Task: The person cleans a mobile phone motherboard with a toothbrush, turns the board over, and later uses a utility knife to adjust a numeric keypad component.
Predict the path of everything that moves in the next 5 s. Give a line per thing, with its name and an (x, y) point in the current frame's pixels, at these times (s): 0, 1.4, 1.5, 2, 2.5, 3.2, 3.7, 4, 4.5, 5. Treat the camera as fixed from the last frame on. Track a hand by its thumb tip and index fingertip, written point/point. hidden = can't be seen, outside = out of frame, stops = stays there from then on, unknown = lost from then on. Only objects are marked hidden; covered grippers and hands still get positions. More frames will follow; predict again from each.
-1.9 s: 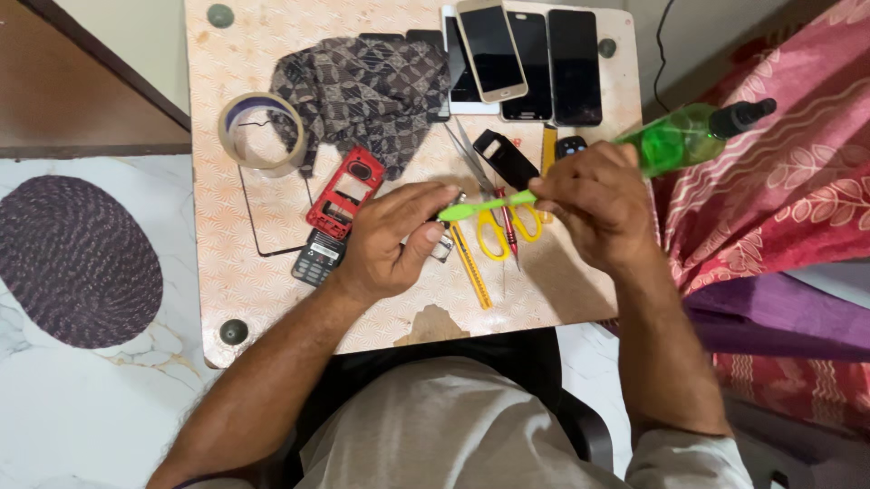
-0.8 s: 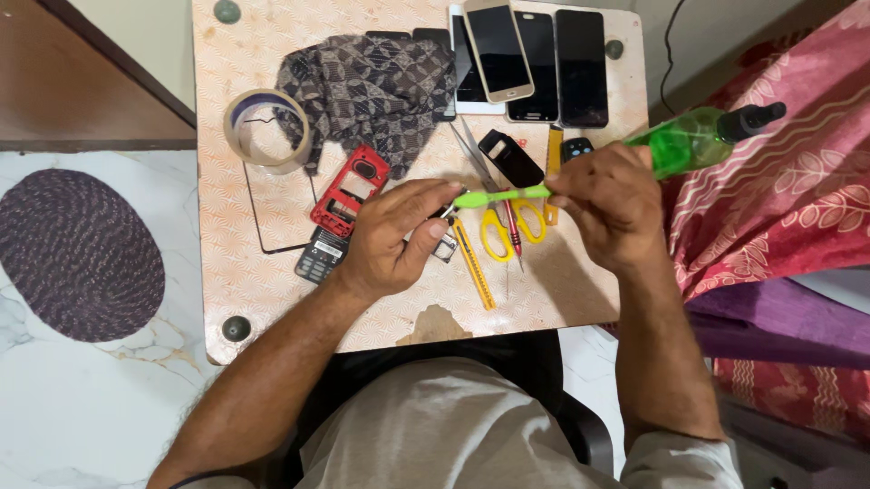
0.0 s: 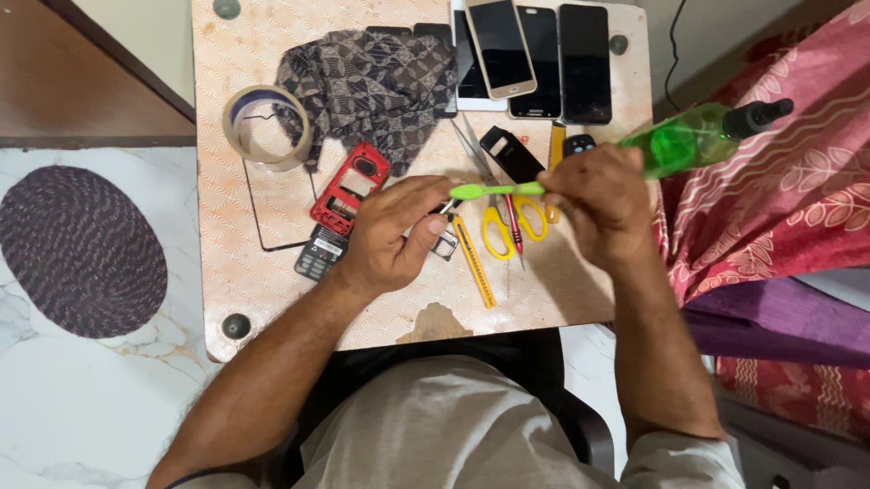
blue phone motherboard with white keypad side: (443, 206) (414, 201) (415, 202) (420, 207) (420, 208) (411, 198) stops
green toothbrush: (536, 187) (537, 188) (521, 185) (503, 176) (494, 199) (446, 230) (464, 234) (460, 240) (451, 252) (460, 257)
left hand: (443, 218)/(450, 186) (388, 167)/(434, 171) (382, 159)/(436, 171) (378, 161)/(445, 177) (375, 155)/(444, 171) (375, 150)/(427, 174) (400, 160)/(431, 176) (397, 157)/(429, 171) (397, 157)/(426, 173) (395, 153)/(424, 165)
right hand: (535, 193)/(545, 182) (542, 190)/(548, 183) (535, 191)/(537, 180) (511, 185)/(512, 179) (503, 207)/(500, 201) (465, 236)/(460, 230) (482, 240)/(477, 231) (477, 247)/(474, 238) (470, 259)/(468, 255) (476, 262)/(475, 258)

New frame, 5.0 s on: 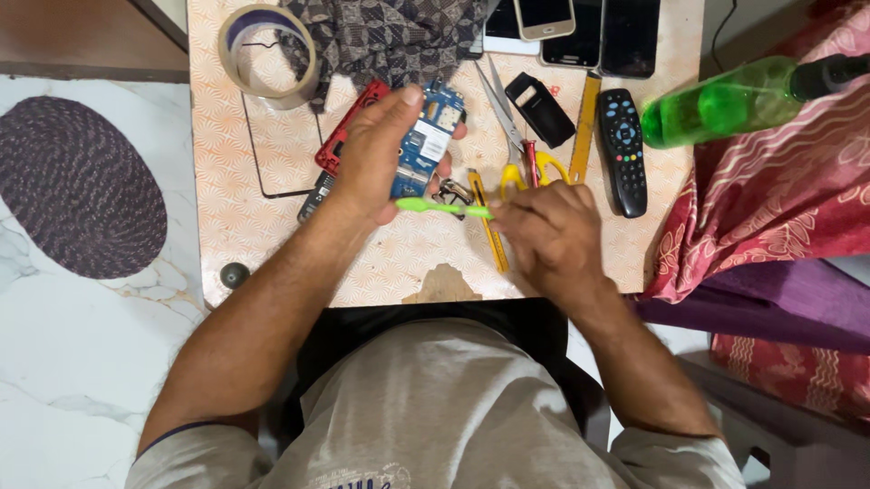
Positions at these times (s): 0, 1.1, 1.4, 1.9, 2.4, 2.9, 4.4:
blue phone motherboard with white keypad side: (427, 143) (446, 134) (457, 136) (459, 139) (462, 144) (467, 143) (516, 174)
green toothbrush: (477, 212) (513, 119) (534, 92) (530, 106) (533, 104) (541, 91) (500, 292)
left hand: (412, 90)/(443, 106) (411, 90)/(450, 92) (419, 89)/(454, 92) (421, 94)/(465, 102) (430, 104)/(466, 107) (429, 110)/(456, 110) (500, 214)/(496, 177)
right hand: (494, 219)/(494, 214) (469, 169)/(479, 148) (486, 150)/(493, 137) (473, 161)/(495, 135) (474, 156)/(496, 127) (477, 154)/(497, 130) (513, 226)/(514, 234)

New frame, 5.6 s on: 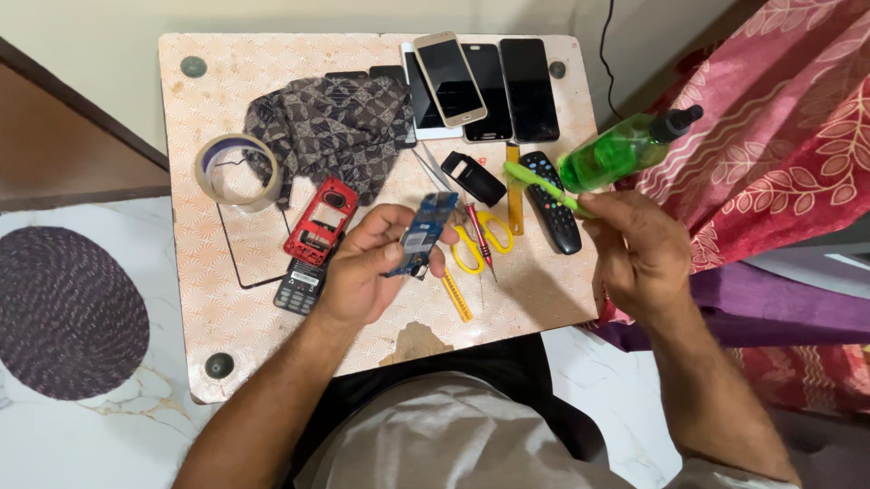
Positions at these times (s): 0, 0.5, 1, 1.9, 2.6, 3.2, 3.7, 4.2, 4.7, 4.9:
blue phone motherboard with white keypad side: (421, 236) (442, 246) (432, 256) (405, 265) (409, 268) (414, 271) stops
green toothbrush: (568, 201) (500, 225) (461, 232) (491, 264) (480, 269) (489, 271) stops
left hand: (395, 250)/(421, 226) (439, 272)/(438, 242) (433, 279)/(425, 244) (423, 253)/(423, 234) (426, 263)/(427, 238) (433, 267)/(431, 239) (432, 270)/(431, 240) stops
right hand: (583, 219)/(583, 203) (485, 258)/(487, 198) (445, 265)/(446, 223) (504, 272)/(498, 248) (513, 272)/(487, 264) (521, 278)/(493, 269) stops

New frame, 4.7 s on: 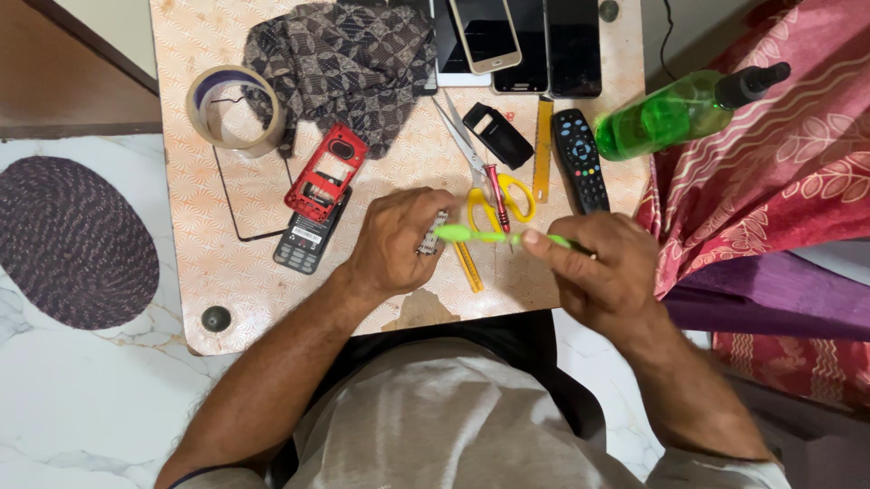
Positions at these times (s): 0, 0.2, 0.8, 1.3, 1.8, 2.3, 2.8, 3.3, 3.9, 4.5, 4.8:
green toothbrush: (514, 238) (517, 237) (532, 232) (517, 241) (553, 229) (519, 256) (522, 248) (517, 250) (510, 252) (559, 212) (547, 228)
right hand: (553, 243)/(527, 237) (553, 246)/(529, 238) (561, 238)/(544, 231) (553, 253)/(527, 245) (574, 236)/(564, 230) (552, 262)/(532, 255) (554, 254)/(528, 250) (556, 256)/(530, 248) (552, 250)/(526, 247) (575, 230)/(575, 211) (570, 254)/(565, 233)

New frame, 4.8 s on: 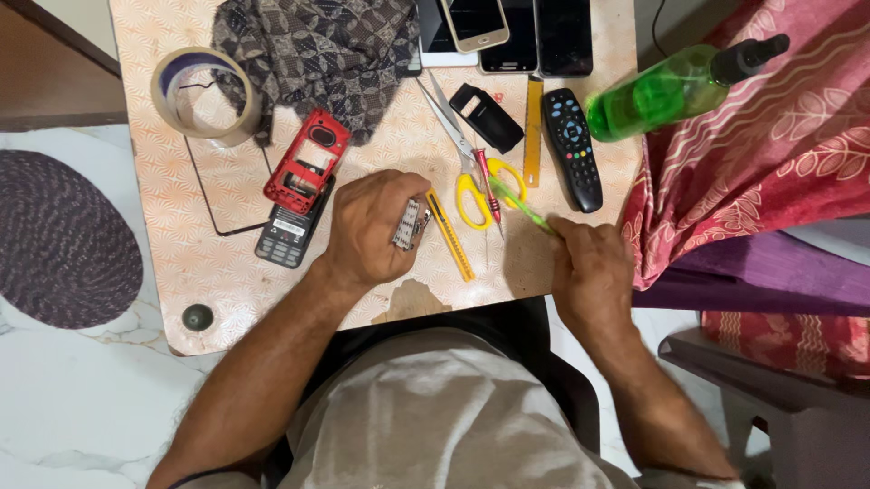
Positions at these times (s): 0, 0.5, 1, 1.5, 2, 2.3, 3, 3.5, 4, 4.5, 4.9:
blue phone motherboard with white keypad side: (409, 224) (416, 282) (409, 246) (359, 197) (380, 209) (377, 215) (375, 216) (377, 217) (377, 217) (384, 230) (377, 245)
green toothbrush: (536, 217) (545, 194) stops
yellow utility knife: (450, 235) (450, 235) (450, 235) (450, 235) (444, 234) (478, 225) (460, 228) (463, 203) (460, 205) (519, 224) (491, 325)
left hand: (426, 208)/(423, 187) (427, 271)/(431, 250) (415, 233)/(421, 210) (376, 179)/(377, 162) (395, 187)/(390, 171) (392, 194)/(387, 175) (391, 184)/(388, 175) (393, 188)/(391, 177) (395, 188)/(393, 176) (398, 198)/(392, 184) (388, 200)/(379, 195)
right hand: (561, 243)/(556, 221) (503, 408)/(487, 355) (429, 392)/(384, 358) (445, 262)/(432, 241) (444, 240)/(442, 201) (476, 236)/(475, 222) (463, 248)/(436, 223) (467, 218)/(455, 230) (462, 223)/(464, 249) (534, 263)/(513, 176) (472, 326)/(460, 282)

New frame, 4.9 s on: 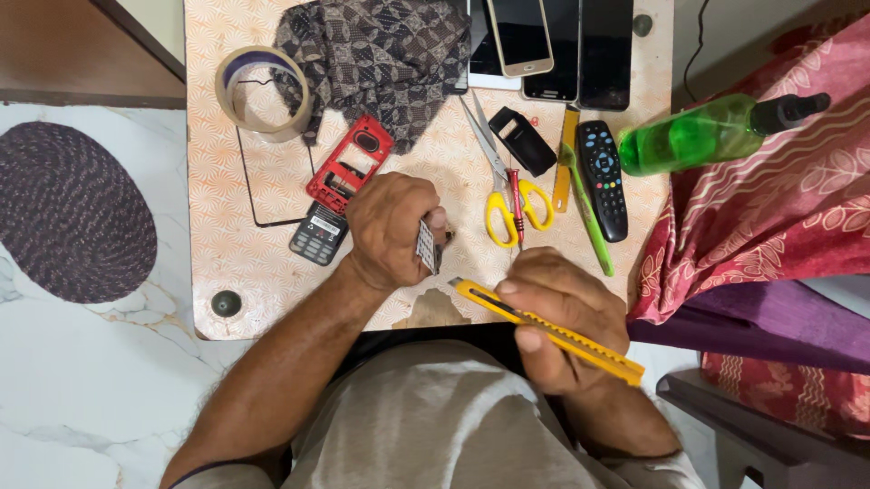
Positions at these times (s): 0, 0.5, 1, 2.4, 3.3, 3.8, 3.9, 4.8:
blue phone motherboard with white keypad side: (427, 244) (419, 243) (425, 239) (433, 235) (438, 231) stops
yellow utility knife: (544, 330) (517, 328) (527, 315) (515, 315) (524, 306) (532, 306) (530, 304) (525, 298)
right hand: (525, 330)/(516, 286) (485, 311)/(498, 291) (497, 299)/(513, 277) (488, 295)/(497, 276) (499, 281)/(499, 263) (502, 283)/(504, 266) (501, 280)/(503, 263) (500, 271)/(503, 257)

